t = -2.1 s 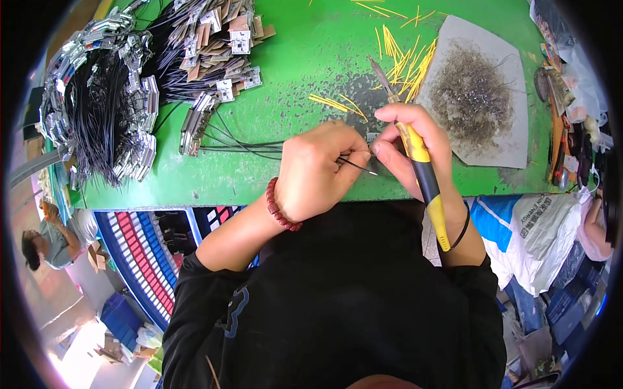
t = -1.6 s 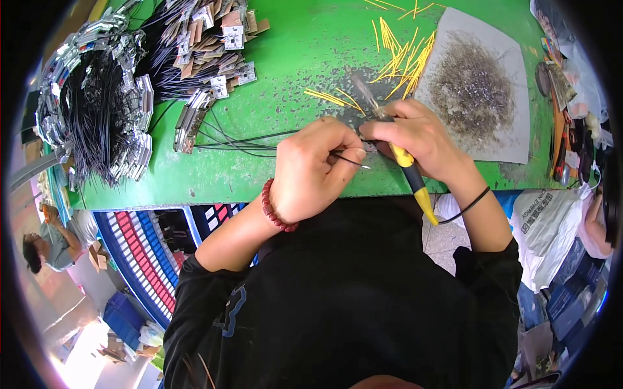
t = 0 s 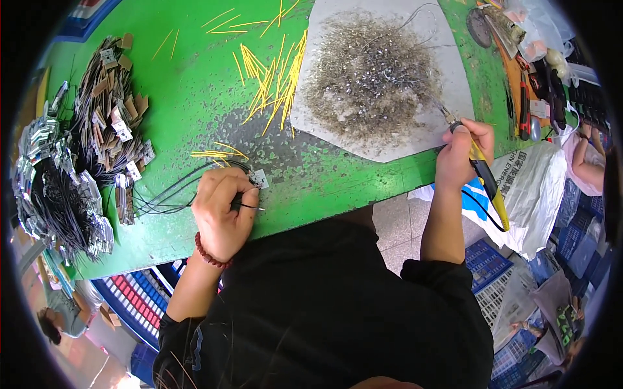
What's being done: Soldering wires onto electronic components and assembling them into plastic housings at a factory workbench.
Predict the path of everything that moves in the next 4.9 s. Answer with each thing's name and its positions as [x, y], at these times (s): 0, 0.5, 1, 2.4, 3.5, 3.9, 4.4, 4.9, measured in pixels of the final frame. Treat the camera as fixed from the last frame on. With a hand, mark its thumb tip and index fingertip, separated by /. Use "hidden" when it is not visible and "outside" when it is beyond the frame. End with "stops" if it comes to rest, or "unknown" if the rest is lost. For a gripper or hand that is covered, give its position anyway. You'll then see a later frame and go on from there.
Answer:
yellow and black soldering iron: [480, 165] [487, 173] [377, 215] [363, 205] [360, 202] [356, 204] [369, 199] [369, 199]
bunch of black wires with chrome end pieces: [175, 190] [170, 194] [170, 198] [164, 203] [170, 214] stops
left hand: [249, 189]/[247, 189] [251, 187]/[248, 185] [255, 186]/[251, 190] [247, 173]/[247, 165] [249, 195]/[256, 175] [247, 195]/[257, 173] [247, 194]/[258, 174] [248, 192]/[254, 178]
right hand: [456, 126]/[462, 122] [473, 137]/[472, 133] [335, 207]/[346, 190] [327, 191]/[345, 165] [325, 193]/[332, 173] [321, 195]/[326, 177] [332, 189]/[340, 169] [335, 193]/[344, 172]

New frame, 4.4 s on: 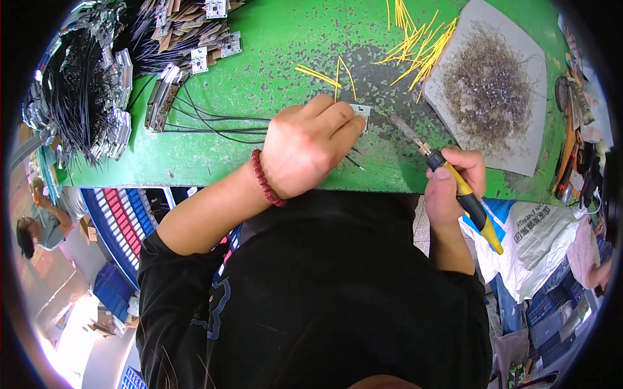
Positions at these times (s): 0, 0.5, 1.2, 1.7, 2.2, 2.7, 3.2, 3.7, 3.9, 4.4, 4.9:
yellow and black soldering iron: [462, 193] [460, 192] [443, 178] [405, 173] [408, 171] [413, 161] [419, 174] [417, 158] [390, 143] [428, 164] [487, 193]
bunch of black wires with chrome end pieces: [230, 126] [230, 129] [218, 129] [213, 134] [208, 136] [216, 134] [218, 134] [221, 134] [221, 131] [232, 108] [236, 108]
left hand: [338, 138]/[363, 122] [342, 136]/[357, 124] [344, 137]/[352, 128] [345, 159]/[344, 150] [339, 158]/[344, 143] [339, 150]/[337, 148] [343, 156]/[339, 153] [338, 159]/[334, 157] [340, 154]/[335, 152] [352, 130]/[352, 127] [347, 129]/[349, 127]
right hand: [434, 169]/[443, 154] [434, 174]/[444, 158] [408, 153]/[416, 129] [348, 155]/[362, 143] [352, 148]/[371, 128] [361, 142]/[375, 106] [367, 155]/[389, 118] [389, 128]/[375, 118] [374, 128]/[351, 108] [396, 130]/[403, 101] [485, 183]/[471, 151]

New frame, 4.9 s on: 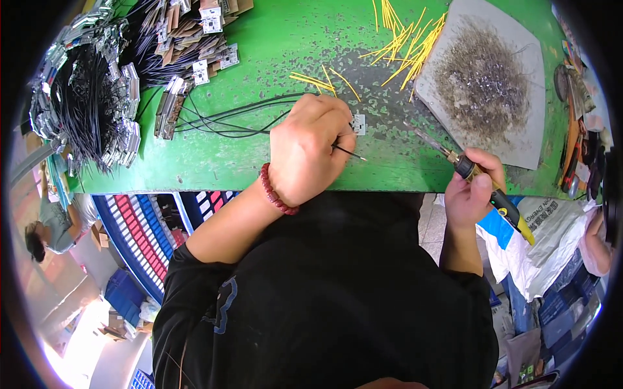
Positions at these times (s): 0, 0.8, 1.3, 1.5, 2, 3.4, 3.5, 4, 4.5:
yellow and black soldering iron: [487, 189] [540, 183] [540, 182] [539, 188] [466, 186] [454, 184] [454, 184] [462, 189] [415, 169]
right hand: [483, 178]/[470, 147] [533, 158]/[536, 157] [534, 155]/[537, 156] [534, 160]/[539, 161] [440, 172]/[451, 161] [424, 171]/[439, 158] [423, 170]/[438, 158] [435, 174]/[451, 153] [368, 156]/[376, 135]

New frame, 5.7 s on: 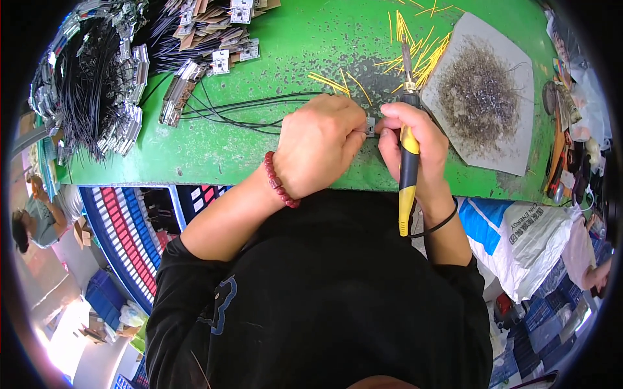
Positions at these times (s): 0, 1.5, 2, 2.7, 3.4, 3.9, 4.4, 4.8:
yellow and black soldering iron: [410, 146] [448, 193] [454, 192] [452, 190] [453, 187] stops
right hand: [385, 127]/[385, 107] [420, 179]/[429, 164] [430, 180]/[439, 164] [428, 175]/[435, 162] [429, 172]/[437, 159] [429, 171]/[436, 157] [425, 169]/[432, 158] [425, 168]/[432, 157]

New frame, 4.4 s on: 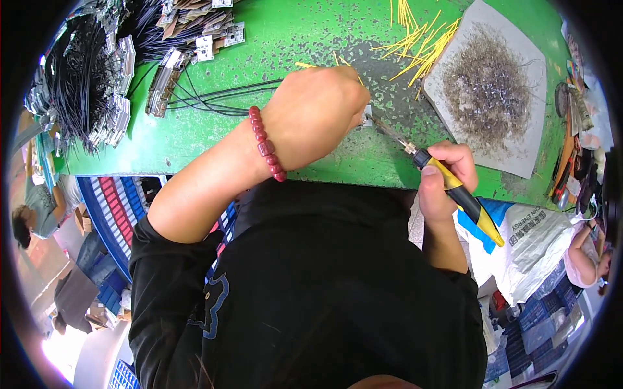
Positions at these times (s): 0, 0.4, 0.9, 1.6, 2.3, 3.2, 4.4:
yellow and black soldering iron: [453, 185] [453, 184] [453, 185] [456, 188] [398, 166] [474, 173] [465, 20]
bunch of black wires with chrome end pieces: [232, 97] [231, 97] [229, 99] [231, 100] [223, 99] [181, 106] [181, 106]
right hand: [423, 165]/[433, 152] [424, 163]/[433, 152] [427, 164]/[435, 154] [435, 170]/[441, 156] [376, 129]/[373, 113] [474, 136]/[467, 117] outside

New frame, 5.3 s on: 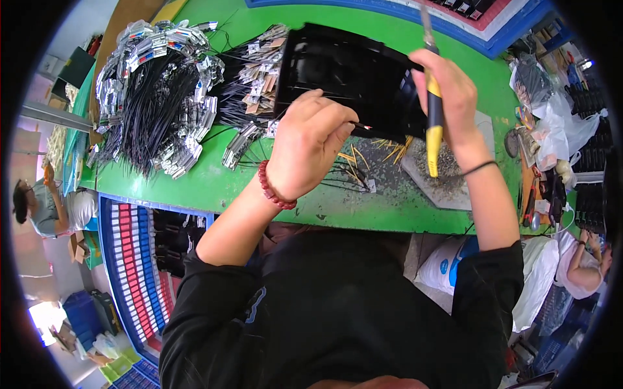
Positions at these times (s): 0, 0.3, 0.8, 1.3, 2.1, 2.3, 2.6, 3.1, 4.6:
yellow and black soldering iron: [434, 102] [390, 123] [404, 198] [408, 200] [409, 197] [412, 196] [405, 204] [404, 191] [440, 212]
black plastic toy car housing: [352, 83] [338, 116] [339, 126] [332, 131] [333, 131] [332, 132] [332, 132] [333, 132] [325, 133]
left hand: [350, 126]/[350, 120] [353, 171]/[357, 165] [364, 184]/[365, 179] [366, 182]/[363, 180] [366, 181]/[364, 179] [366, 181]/[364, 179] [365, 178]/[363, 177] [366, 180]/[364, 178] [367, 179]/[366, 181]
right hand: [415, 73]/[410, 60] [380, 101]/[369, 95] [381, 185]/[391, 169] [385, 186]/[394, 170] [384, 184]/[392, 167] [384, 186]/[394, 167] [380, 189]/[388, 175] [377, 181]/[388, 159] [423, 196]/[432, 175]

